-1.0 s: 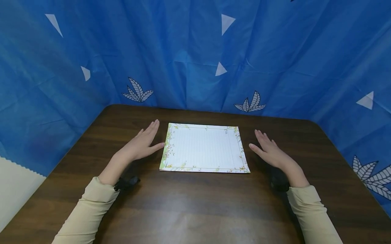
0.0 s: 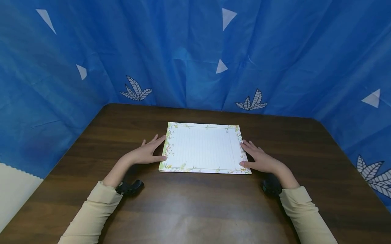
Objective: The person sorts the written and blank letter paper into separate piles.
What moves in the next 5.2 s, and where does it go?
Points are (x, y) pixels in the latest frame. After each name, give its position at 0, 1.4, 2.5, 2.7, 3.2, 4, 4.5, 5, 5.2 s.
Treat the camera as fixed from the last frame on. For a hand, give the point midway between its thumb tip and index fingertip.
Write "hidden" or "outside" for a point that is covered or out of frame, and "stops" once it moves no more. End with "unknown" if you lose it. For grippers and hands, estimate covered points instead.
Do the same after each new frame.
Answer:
floral-bordered letter paper sheet: (204, 146) (204, 146) (206, 140) (207, 140) (213, 140) (208, 192) (205, 213) stops
left hand: (164, 147) (164, 133) (168, 138) (168, 138) (166, 138) (150, 195) (145, 216) (143, 219) (144, 206)
right hand: (241, 154) (241, 153) (246, 143) (250, 138) (260, 135) (262, 183) (258, 201) (261, 204) (263, 197)

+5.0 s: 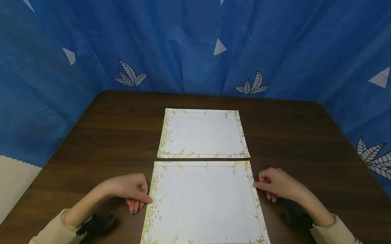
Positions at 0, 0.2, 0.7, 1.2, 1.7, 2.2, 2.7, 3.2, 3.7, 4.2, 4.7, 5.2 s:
left hand: (143, 208) (144, 196) (153, 124) (160, 134) (164, 131) (160, 122) (159, 121) (161, 122) (160, 121) (160, 120) (161, 120) (165, 120)
right hand: (260, 190) (262, 184) (256, 131) (243, 140) (243, 140) unknown

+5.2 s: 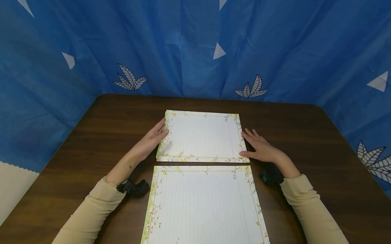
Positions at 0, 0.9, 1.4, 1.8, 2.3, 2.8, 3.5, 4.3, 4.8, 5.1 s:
floral-bordered letter paper sheet: (203, 136) (202, 135) (202, 132) (203, 128) (206, 123) (210, 124) (208, 163) (205, 200) (205, 206) (204, 205)
left hand: (165, 124) (158, 124) (163, 134) (162, 133) (162, 130) (159, 130) (153, 170) (145, 207) (145, 213) (145, 213)

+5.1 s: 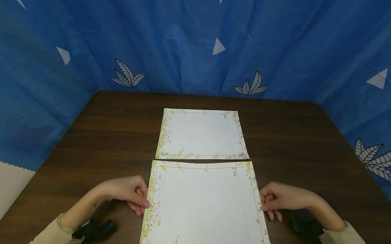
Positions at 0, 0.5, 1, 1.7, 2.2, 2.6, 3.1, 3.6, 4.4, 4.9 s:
left hand: (144, 212) (143, 212) (143, 210) (145, 209) (145, 209) (144, 209) (145, 209) (144, 209) (153, 131) (160, 138)
right hand: (266, 213) (267, 213) (264, 212) (250, 173) (248, 172) (250, 175) (252, 176) (250, 174) (246, 136) (242, 143)

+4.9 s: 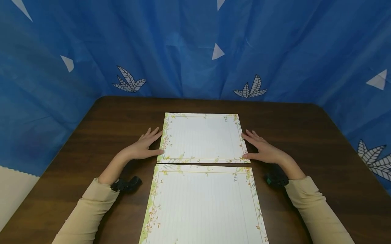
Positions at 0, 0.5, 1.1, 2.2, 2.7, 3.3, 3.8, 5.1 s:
left hand: (161, 141) (161, 145) (163, 148) (163, 136) (167, 143) (165, 148) (164, 148) (155, 128)

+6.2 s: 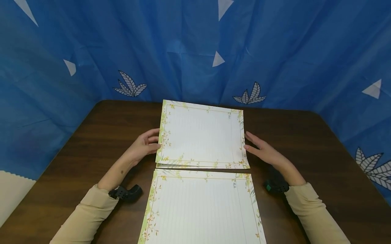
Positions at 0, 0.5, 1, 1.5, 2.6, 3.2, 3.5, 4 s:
floral-bordered letter paper sheet: (203, 135) (208, 136) (206, 144) (206, 173) (201, 210) stops
left hand: (160, 137) (161, 137) (156, 139) (152, 169) (142, 213) (141, 209) (140, 208) (142, 145)
right hand: (247, 139) (254, 135) (255, 143) (261, 170) (259, 209) (259, 209) (263, 210) (266, 159)

